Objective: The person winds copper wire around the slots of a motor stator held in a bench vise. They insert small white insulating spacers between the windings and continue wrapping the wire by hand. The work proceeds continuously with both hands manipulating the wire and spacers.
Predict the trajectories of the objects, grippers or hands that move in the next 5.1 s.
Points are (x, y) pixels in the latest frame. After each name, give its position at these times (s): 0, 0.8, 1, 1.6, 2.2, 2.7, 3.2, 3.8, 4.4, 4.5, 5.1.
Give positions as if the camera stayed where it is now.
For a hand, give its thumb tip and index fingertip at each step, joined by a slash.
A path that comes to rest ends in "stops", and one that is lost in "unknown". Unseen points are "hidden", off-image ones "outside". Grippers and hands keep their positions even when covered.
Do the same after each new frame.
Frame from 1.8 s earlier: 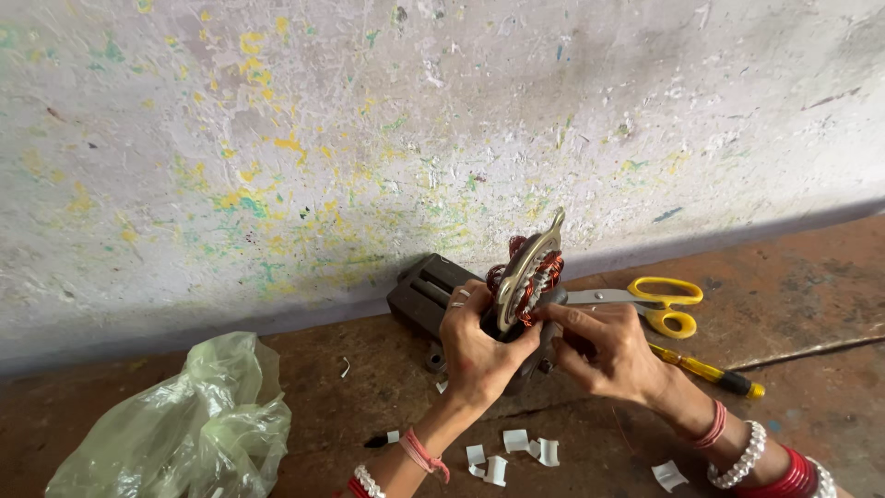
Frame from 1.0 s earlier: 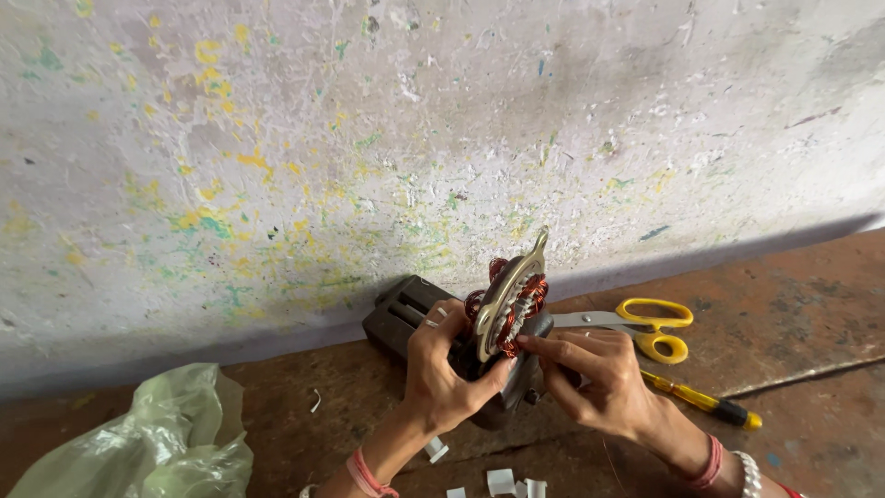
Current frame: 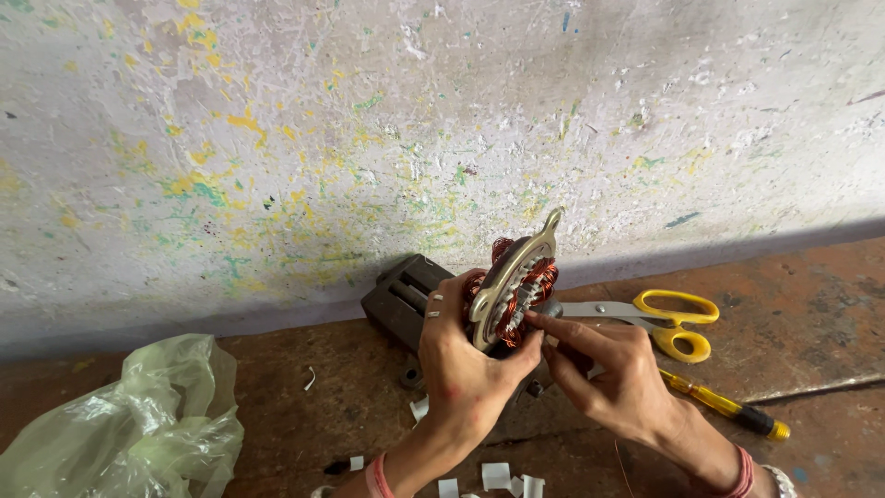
thin copper wire strand: (621, 461) (637, 451) (640, 448) (623, 456) (616, 449) (612, 453) (612, 454) (611, 464) (613, 458) (613, 455) (602, 450)
left hand: (538, 330)/(489, 284) (531, 330)/(505, 306) (526, 330)/(502, 307) (534, 333)/(500, 310) (529, 338)/(490, 305) (523, 335)/(492, 310) (526, 336)/(498, 301) (459, 284)/(471, 279) (490, 307)/(500, 299) (491, 303)/(496, 302) (480, 305)/(489, 293)
right hand: (556, 356)/(535, 310) (572, 329)/(575, 321) (576, 327)/(577, 325) (554, 336)/(553, 310) (560, 342)/(533, 319) (558, 345)/(531, 322) (557, 345)/(530, 321) (550, 349)/(529, 324) (549, 348)/(534, 323) (551, 349)/(534, 322) (551, 341)/(535, 316)

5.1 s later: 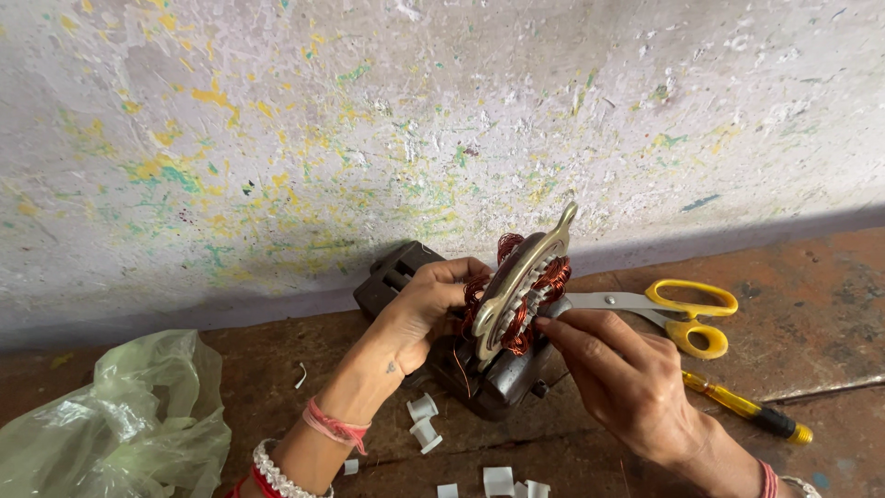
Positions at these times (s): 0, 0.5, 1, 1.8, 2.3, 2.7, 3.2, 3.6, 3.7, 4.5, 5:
left hand: (486, 300)/(496, 287) (487, 302)/(499, 284) (484, 297)/(495, 290) (489, 302)/(507, 289) (486, 299)/(507, 287) (486, 300)/(505, 287) (475, 300)/(483, 309) (445, 303)/(467, 320) (444, 310)/(470, 318) (541, 349)/(500, 333) (537, 348)/(501, 331)
right hand: (566, 343)/(549, 317) (564, 347)/(546, 312) (563, 353)/(534, 320) (563, 352)/(538, 329) (574, 352)/(545, 335) (589, 350)/(537, 325) (587, 344)/(544, 314) (585, 346)/(544, 321) (585, 349)/(546, 322) (579, 358)/(545, 323) (582, 359)/(543, 322)

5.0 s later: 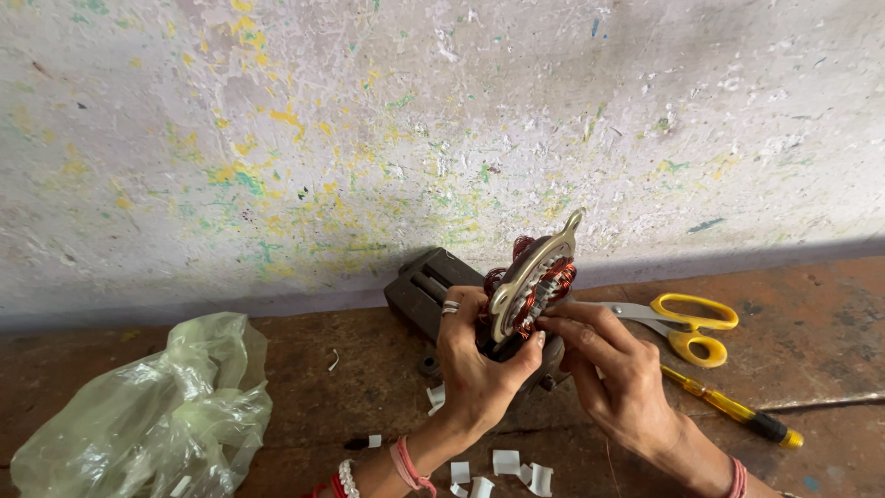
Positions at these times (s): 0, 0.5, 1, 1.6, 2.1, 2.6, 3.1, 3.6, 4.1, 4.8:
thin copper wire strand: (610, 459) (609, 462) (619, 408) (627, 356) (629, 336) (635, 372) (641, 410) (648, 450) (636, 447) (616, 447)
left hand: (540, 337)/(510, 322) (537, 336)/(508, 322) (588, 453)/(562, 438) (588, 372)/(599, 340) (571, 379)/(585, 377) (501, 277)/(515, 266) (508, 291)/(532, 278) (512, 290)/(526, 279) (511, 298)/(524, 287) (514, 268)/(511, 268)
right hand: (579, 352)/(546, 316) (577, 352)/(546, 316) (578, 355)/(548, 325) (652, 403)/(644, 365) (677, 329)/(670, 325) (573, 284)/(570, 291) (548, 276)/(558, 291) (557, 332)/(569, 296) (562, 322)/(565, 309) (558, 327)/(550, 311)

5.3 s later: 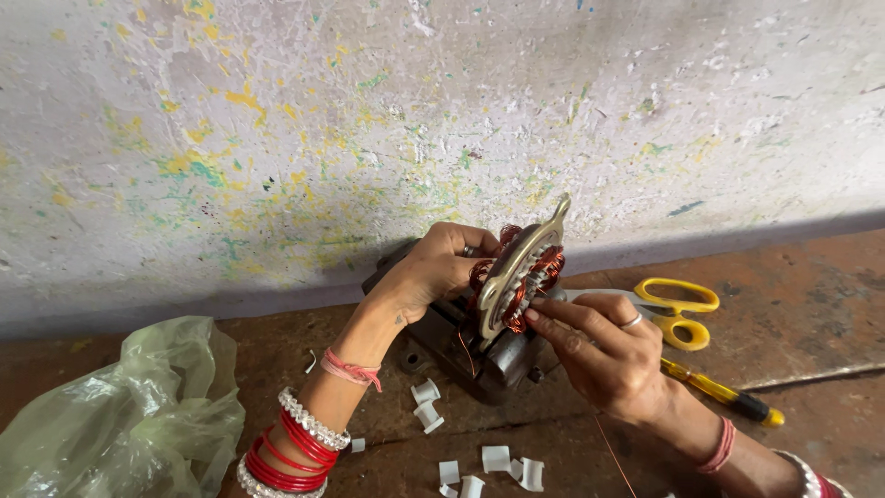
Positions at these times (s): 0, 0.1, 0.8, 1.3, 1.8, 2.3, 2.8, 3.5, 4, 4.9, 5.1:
thin copper wire strand: (611, 450) (611, 452) (631, 473) (610, 434) (608, 436) (605, 438) (608, 440) (612, 450) (617, 456) (634, 468) (637, 469)
left hand: (502, 273)/(506, 272) (504, 273)/(510, 271) (488, 286)/(499, 276) (477, 287)/(489, 282) (488, 288)/(501, 278) (481, 290)/(495, 288) (490, 281)/(490, 289) (493, 299)/(501, 286) (487, 297)/(495, 293) (465, 346)/(495, 308) (498, 383)/(507, 295)
right hand: (554, 329)/(534, 310) (558, 331)/(533, 310) (563, 335)/(541, 314) (569, 325)/(541, 310) (557, 326)/(551, 297) (567, 330)/(554, 311) (555, 334)/(540, 318) (560, 340)/(541, 318) (570, 341)/(540, 317) (584, 349)/(562, 310) (584, 344)/(565, 301)

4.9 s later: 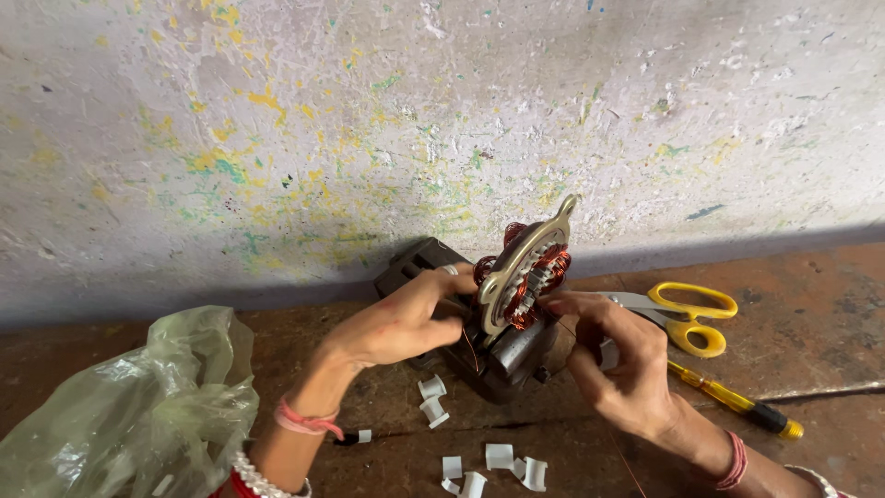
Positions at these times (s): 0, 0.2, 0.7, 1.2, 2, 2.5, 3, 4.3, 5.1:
thin copper wire strand: (628, 466) (631, 467) (628, 463) (626, 446) (622, 438) (619, 456) (629, 459) (608, 448) (603, 451)
left hand: (463, 338)/(494, 302) (492, 374)/(506, 290) (548, 332)/(513, 299) (537, 320)/(507, 302) (535, 319)/(505, 306) (520, 316)/(502, 289) (527, 322)/(508, 294) (521, 328)/(495, 313) (528, 337)/(488, 274)
right hand: (583, 346)/(560, 306) (583, 341)/(564, 297) (566, 335)/(560, 293) (558, 321)/(551, 302) (547, 320)/(547, 302) (535, 323)/(532, 303) (540, 326)/(536, 304) (546, 321)/(536, 301) (567, 326)/(534, 306)

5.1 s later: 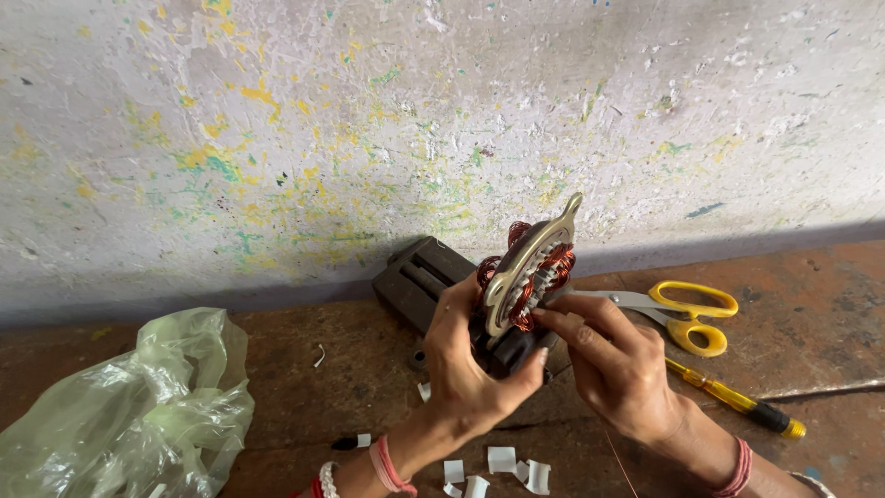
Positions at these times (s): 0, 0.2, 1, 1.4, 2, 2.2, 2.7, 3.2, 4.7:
thin copper wire strand: (618, 461) (622, 462) (638, 466) (621, 457) (649, 445) (654, 441) (646, 462) (640, 460) (634, 459)
left hand: (539, 344)/(498, 278) (542, 327)/(491, 261) (547, 316)/(513, 283) (543, 319)/(515, 299) (545, 323)/(514, 300) (543, 323)/(512, 303) (542, 323)/(508, 310) (529, 336)/(504, 309) (544, 325)/(503, 293)
right hand: (577, 330)/(544, 310) (577, 332)/(546, 309) (570, 337)/(568, 302) (580, 331)/(558, 303) (617, 336)/(593, 331) (620, 337)/(604, 343) (570, 364)/(545, 311) (571, 355)/(545, 315) (567, 336)/(555, 305)

